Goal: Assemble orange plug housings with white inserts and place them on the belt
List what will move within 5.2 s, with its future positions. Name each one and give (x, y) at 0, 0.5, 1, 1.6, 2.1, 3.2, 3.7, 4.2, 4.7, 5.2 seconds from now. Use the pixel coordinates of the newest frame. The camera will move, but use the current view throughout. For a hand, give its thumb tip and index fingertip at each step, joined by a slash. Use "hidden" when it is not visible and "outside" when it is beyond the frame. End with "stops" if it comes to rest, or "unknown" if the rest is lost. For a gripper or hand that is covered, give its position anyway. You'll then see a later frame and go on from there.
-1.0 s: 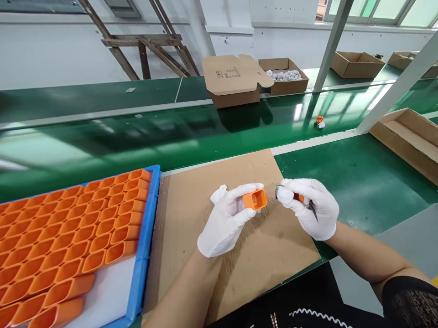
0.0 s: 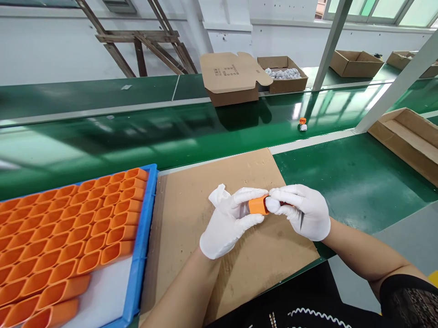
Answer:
orange plug housing: (258, 206) (259, 205) (261, 201) (264, 202) (262, 199) hidden (254, 194) (250, 203) (253, 206) (256, 202)
white insert with wired orange cap: (274, 204) (274, 201) (274, 198) (276, 199) (273, 195) (274, 198) (278, 190) (267, 200) (268, 203) (281, 191)
metal tweezers: (302, 219) (297, 220) (292, 222) (299, 208) hidden (286, 198) (293, 184) (291, 194) (291, 216) (298, 194)
left hand: (267, 215)/(265, 197) (267, 212)/(262, 196) (269, 209)/(265, 190) (271, 211)/(266, 193) (272, 206)/(265, 193) unknown

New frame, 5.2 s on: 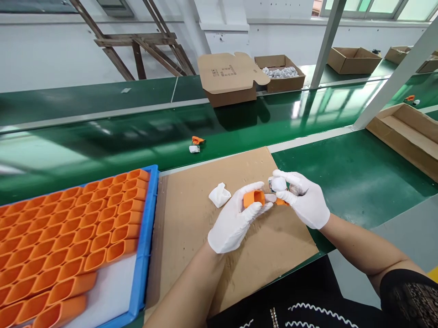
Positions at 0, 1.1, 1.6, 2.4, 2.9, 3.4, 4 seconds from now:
orange plug housing: (254, 199) (256, 198) (258, 201) (258, 196) (266, 210) (261, 201) (265, 205)
white insert with wired orange cap: (279, 188) (275, 197) (272, 195) (268, 194) (278, 215) (274, 206) (279, 210)
metal tweezers: (296, 190) (298, 202) (292, 209) (285, 217) (293, 196) (291, 192) (289, 189)
left hand: (261, 199)/(264, 186) (264, 205)/(259, 189) (266, 208)/(262, 192) (268, 201)/(261, 188) (274, 217)/(271, 200) (269, 204)/(269, 191) (274, 209)/(271, 194)
right hand: (275, 192)/(271, 174) (276, 199)/(266, 202) unknown

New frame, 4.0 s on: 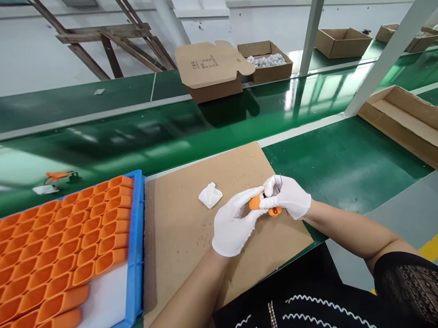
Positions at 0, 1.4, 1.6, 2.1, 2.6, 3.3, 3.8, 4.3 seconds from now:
orange plug housing: (256, 202) (240, 194) (245, 198) (246, 201) (238, 199) (245, 200) (247, 202) (249, 201)
white insert with wired orange cap: (270, 206) (265, 175) (260, 184) (262, 187) (267, 185) (261, 200) (261, 201) hidden
metal tweezers: (279, 184) (280, 180) (273, 190) (281, 193) (283, 188) (288, 206) (288, 209) hidden
left hand: (265, 205)/(261, 190) (247, 197)/(244, 183) (254, 202)/(254, 184) (252, 211)/(252, 191) (242, 208)/(238, 186) (257, 208)/(248, 191) (258, 208)/(251, 194) (261, 208)/(251, 190)
right hand: (257, 209)/(268, 194) (271, 177)/(265, 177) (265, 186)/(257, 181) (261, 194)/(250, 174) (265, 191)/(260, 174) (267, 203)/(256, 190) (271, 201)/(254, 192) unknown

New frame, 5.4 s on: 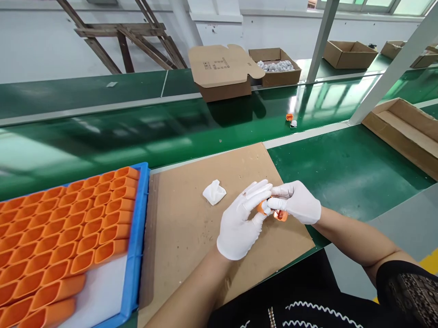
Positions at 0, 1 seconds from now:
white insert with wired orange cap: (273, 210) (269, 202)
left hand: (267, 206)/(273, 193) (262, 203)/(264, 189)
right hand: (263, 207)/(265, 210) (257, 202)/(269, 199)

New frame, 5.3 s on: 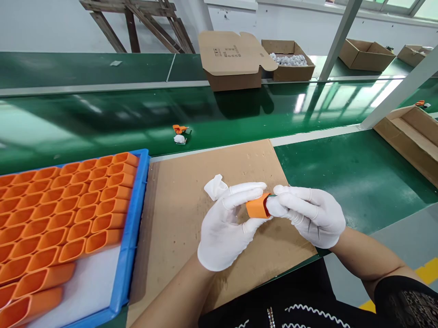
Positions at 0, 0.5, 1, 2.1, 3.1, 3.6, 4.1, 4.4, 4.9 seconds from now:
orange plug housing: (257, 207) (259, 208) (261, 208) (270, 212) (267, 211) (254, 190) (251, 197) (254, 196) (256, 195)
white insert with wired orange cap: (276, 206) (274, 207) (275, 208) (282, 219) (276, 218) (263, 193) (258, 192) (260, 191) (262, 190)
metal tweezers: (313, 228) (308, 236) (302, 239) hidden (289, 216) (291, 191) (319, 193) (308, 207) (311, 207)
left hand: (271, 210)/(263, 197) (271, 213)/(265, 197) (270, 211)/(269, 196) (280, 218)/(280, 200) (276, 211)/(273, 195) (263, 197)/(250, 180) (264, 196)/(243, 191) (261, 197)/(247, 190) (266, 198)/(253, 187)
right hand: (285, 211)/(274, 202) (283, 205)/(265, 204) (280, 206)/(264, 207) (275, 217)/(271, 212) (266, 210)/(269, 210) (296, 171)/(283, 189) (296, 192)/(296, 189) (278, 208)/(276, 207) (280, 206)/(276, 205)

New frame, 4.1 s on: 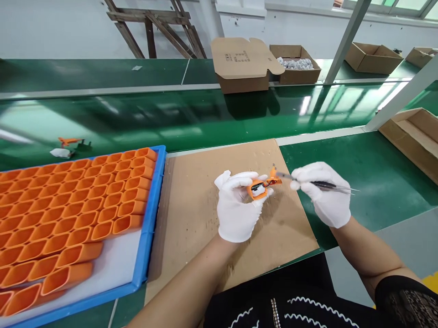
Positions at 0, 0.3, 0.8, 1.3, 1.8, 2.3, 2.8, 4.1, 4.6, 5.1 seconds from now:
orange plug housing: (257, 190) (259, 190) (261, 189) (260, 188) (253, 184) (251, 187) (251, 187) (273, 173) (260, 151) (247, 131)
white insert with wired orange cap: (264, 185) (265, 185) (267, 185) (267, 185) (259, 178) (259, 177) (258, 178) (285, 171) (267, 150) (252, 131)
metal tweezers: (320, 184) (309, 197) (313, 197) (313, 195) (292, 191) (274, 187) (274, 184) (285, 170) hidden hidden
white insert with wired orange cap: (414, 105) (414, 105) (414, 105) (414, 105) (414, 105) (414, 105) (414, 105) (414, 105) (414, 105) (330, 121)
left hand: (269, 189)/(250, 183) (267, 191)/(254, 183) (271, 192)/(259, 181) (267, 190)/(259, 181) (260, 185)/(245, 179) (255, 185)/(249, 181) (257, 186)/(250, 181) (254, 207)/(245, 183) (145, 232)/(129, 240) unknown
right hand: (299, 183)/(299, 181) (283, 198)/(281, 196) (284, 196)/(281, 194) (307, 193)/(290, 193) (287, 193)/(279, 189) (284, 187)/(279, 189) (287, 186)/(281, 186) (272, 178)/(269, 171) unknown

